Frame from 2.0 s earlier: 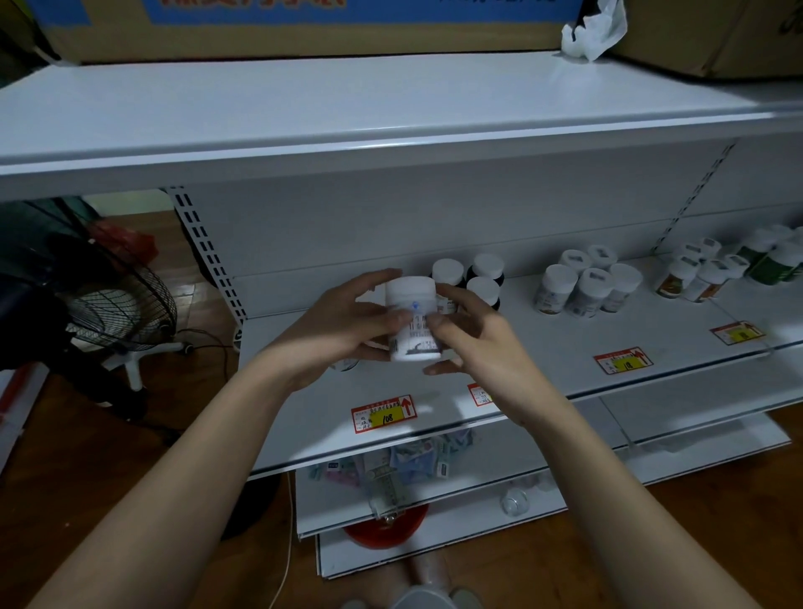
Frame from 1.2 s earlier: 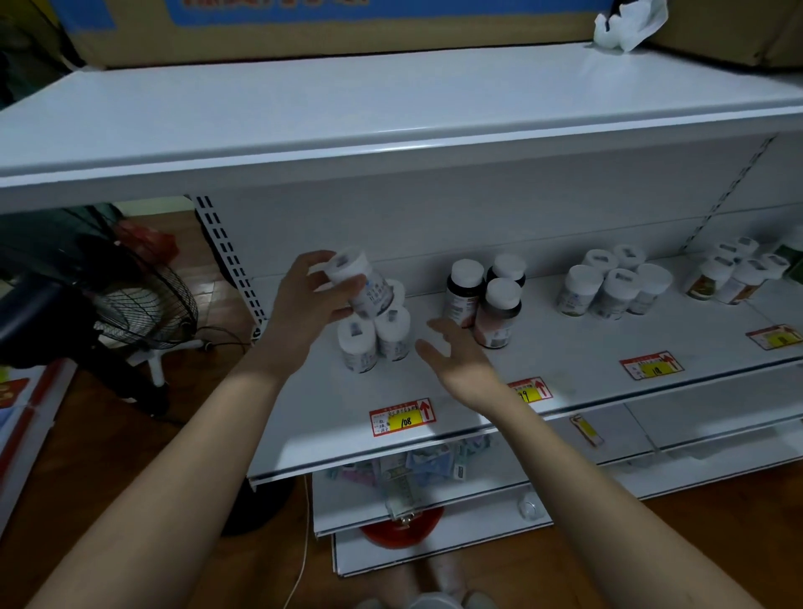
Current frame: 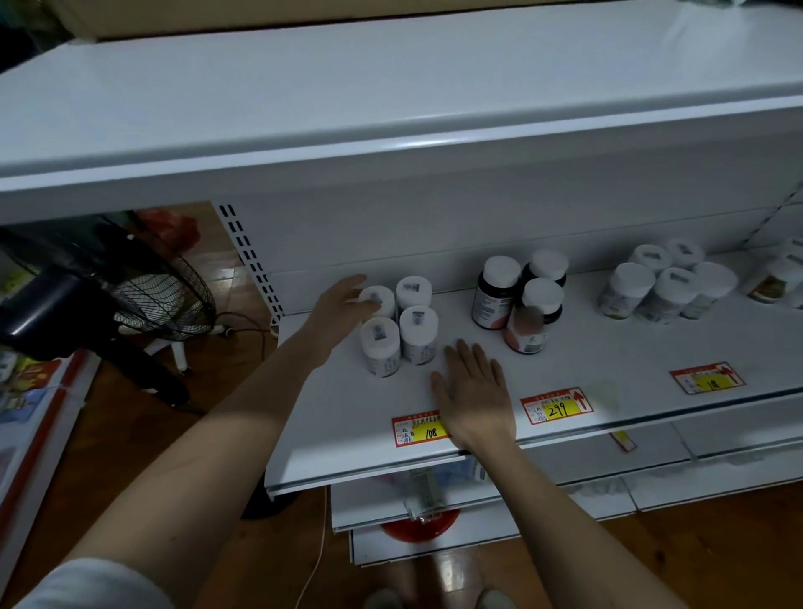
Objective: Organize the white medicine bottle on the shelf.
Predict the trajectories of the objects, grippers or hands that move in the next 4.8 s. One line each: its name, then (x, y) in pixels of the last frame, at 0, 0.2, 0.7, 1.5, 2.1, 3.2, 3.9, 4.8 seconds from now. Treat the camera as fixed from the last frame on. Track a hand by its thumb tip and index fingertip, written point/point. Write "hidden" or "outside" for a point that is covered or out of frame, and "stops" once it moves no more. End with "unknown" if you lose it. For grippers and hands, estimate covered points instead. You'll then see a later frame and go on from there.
white medicine bottle: (414, 294) (414, 294) (417, 291) (434, 305) (470, 368) (463, 341) (465, 344) (474, 352)
left hand: (378, 299)/(368, 277) (399, 287)/(392, 265) (426, 294)/(404, 294) (439, 259)/(433, 274) (474, 345)/(468, 317) (462, 326)/(447, 288) (465, 333)/(461, 301) (473, 338)/(473, 317)
right hand: (437, 372)/(450, 343) (436, 372)/(450, 344) (438, 372)/(450, 346) (478, 314)/(462, 307) (502, 395)/(481, 364) (461, 381)/(484, 322) (474, 375)/(488, 323) (490, 367)/(491, 323)

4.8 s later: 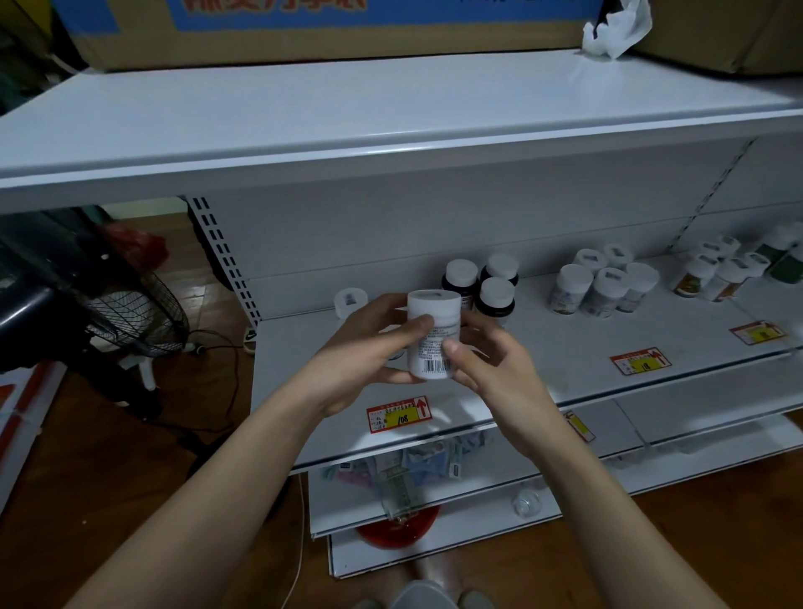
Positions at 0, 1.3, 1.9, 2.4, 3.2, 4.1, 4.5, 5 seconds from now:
white medicine bottle: (434, 334) (451, 312) (441, 320) (440, 313) (427, 318) (389, 271) (381, 274) (389, 293)
left hand: (431, 319)/(432, 304) (434, 350)/(440, 280) (429, 277)/(430, 315) (427, 273)/(425, 325) (421, 342)/(426, 281) (392, 265)/(380, 245) (390, 277)/(381, 247) (397, 306)/(397, 280)
right hand: (447, 344)/(448, 310) (453, 346)/(468, 290) (466, 283)/(438, 312) (463, 267)/(439, 323) (438, 339)/(437, 289) (433, 358)/(435, 337) (424, 370)/(420, 350) (425, 367)/(419, 351)

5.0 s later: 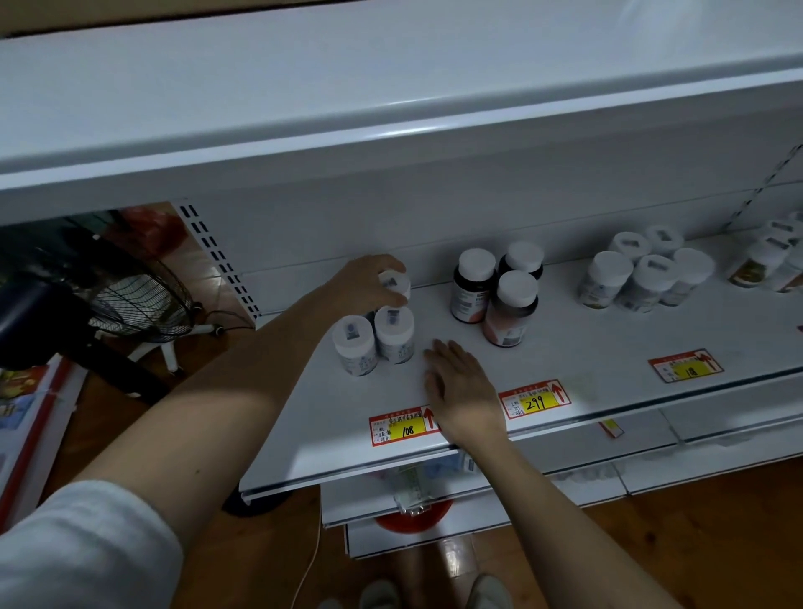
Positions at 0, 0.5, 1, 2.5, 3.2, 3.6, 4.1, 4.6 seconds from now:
white medicine bottle: (395, 334) (395, 334) (397, 338) (425, 393) (436, 379) (436, 381) (427, 373) (412, 385)
left hand: (402, 303)/(404, 272) (388, 280)/(392, 269) (403, 343)/(395, 302) (418, 370)/(417, 337) (426, 374)/(419, 342) (422, 368)/(420, 346) (402, 370)/(398, 338) (412, 379)/(403, 341)
right hand: (433, 373)/(429, 351) (432, 374)/(429, 352) (431, 373)/(429, 351) (451, 420)/(440, 385) (416, 426)/(444, 357) (434, 418)/(450, 366) (456, 402)/(441, 369) (412, 433)/(437, 376)

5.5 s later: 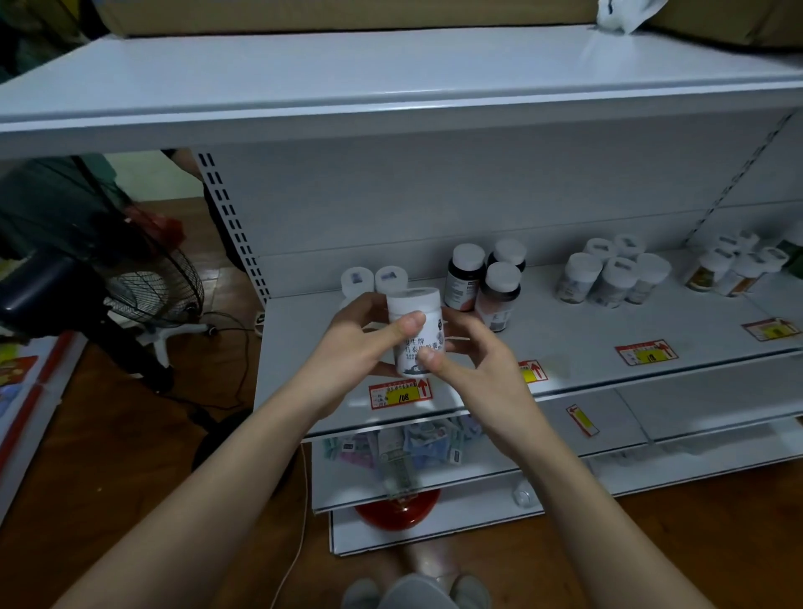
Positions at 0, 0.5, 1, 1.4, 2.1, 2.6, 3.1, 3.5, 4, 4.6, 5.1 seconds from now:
white medicine bottle: (417, 331) (432, 303) (441, 306) (426, 305) (428, 298) (429, 309) (422, 309) (408, 347) (406, 323) (400, 317) (401, 313)
left hand: (419, 318)/(413, 307) (433, 338)/(425, 273) (432, 349)/(433, 275) (416, 298)/(423, 244) (415, 255)/(411, 323) (421, 263)/(427, 292) (431, 320)/(434, 266) (415, 365)/(412, 323) (411, 332)/(401, 291) (398, 321)/(388, 288) (402, 326)/(386, 290)
right hand: (420, 350)/(431, 309) (432, 345)/(445, 290) (432, 339)/(454, 281) (440, 328)/(446, 264) (456, 244)/(427, 314) (442, 276)/(426, 281) (426, 336)/(432, 292) (417, 370)/(414, 333) (433, 357)/(428, 335) (431, 361)/(429, 349) (430, 360)/(428, 344)

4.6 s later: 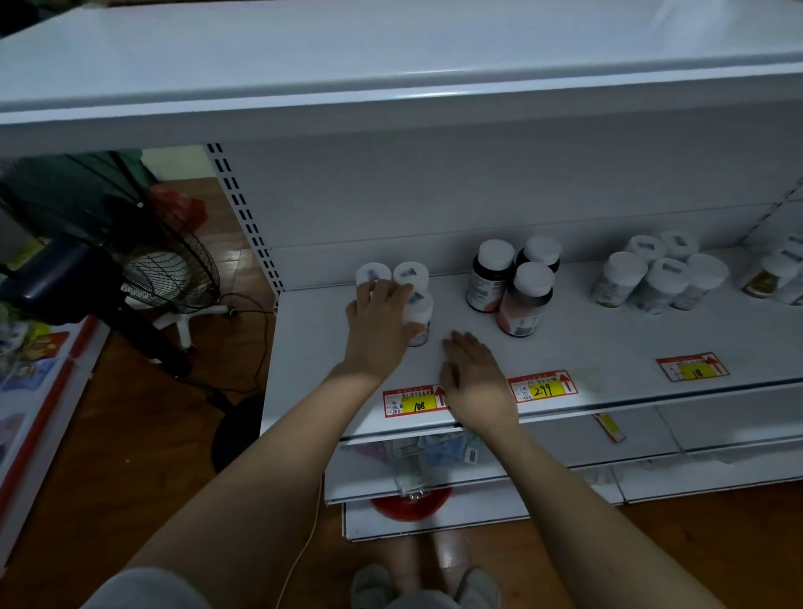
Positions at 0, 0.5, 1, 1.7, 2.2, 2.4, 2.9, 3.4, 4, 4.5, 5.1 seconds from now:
dark bottle with white cap and pink label: (526, 300) (526, 300) (526, 300) (526, 301) (517, 301) (515, 301) (521, 306) (586, 315) (601, 315) (582, 307) (611, 300)
left hand: (416, 323)/(406, 286) (420, 330)/(404, 289) (396, 354)/(407, 332) (528, 303)/(526, 290) (556, 300)/(534, 280) (553, 301)/(522, 278) (550, 289)/(529, 273) (654, 277)/(631, 294) (667, 279)/(640, 276) (644, 305)/(603, 269) (675, 295)/(635, 272)
right hand: (450, 367)/(448, 352) (449, 366)/(448, 347) (459, 350)/(451, 332) (576, 327)/(570, 315) (584, 346)/(565, 329) (580, 345)/(564, 330) (595, 326)/(580, 309) (660, 328)/(611, 316) (673, 347)/(627, 312) (655, 339)/(613, 309) (705, 322)/(661, 301)

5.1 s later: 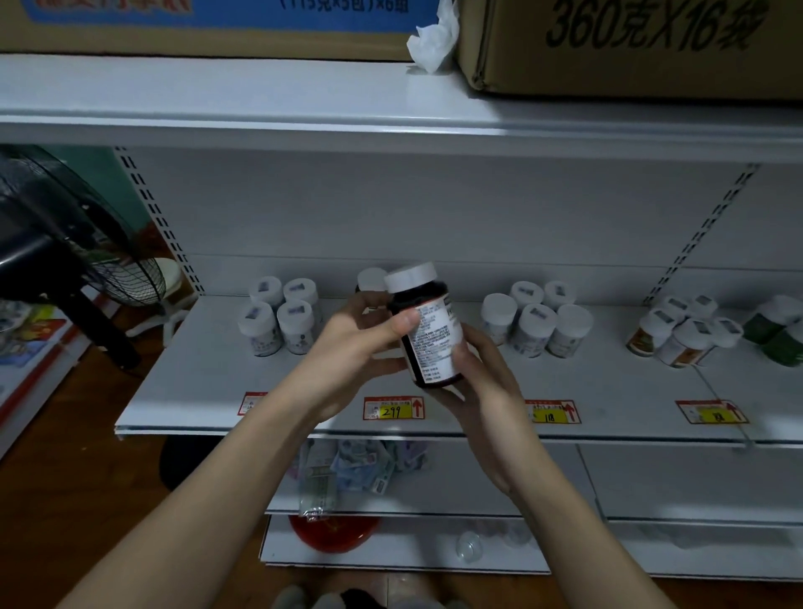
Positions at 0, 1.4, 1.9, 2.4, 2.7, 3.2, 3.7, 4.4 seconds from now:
dark bottle with white cap and pink label: (425, 326) (430, 353) (438, 316) (450, 324) (424, 310) (396, 328) (399, 313) (396, 331)
left hand: (414, 317)/(410, 297) (431, 335)/(422, 317) (432, 366)/(417, 290) (454, 381)/(440, 286) (428, 369)/(404, 282) (385, 275)/(388, 287) (385, 268)/(380, 334) (400, 332)/(392, 273)
right hand: (448, 346)/(440, 327) (445, 368)/(443, 334) (428, 372)/(451, 305) (440, 373)/(465, 295) (421, 364)/(437, 290) (408, 280)/(396, 289) (414, 260)/(389, 328) (404, 345)/(409, 297)

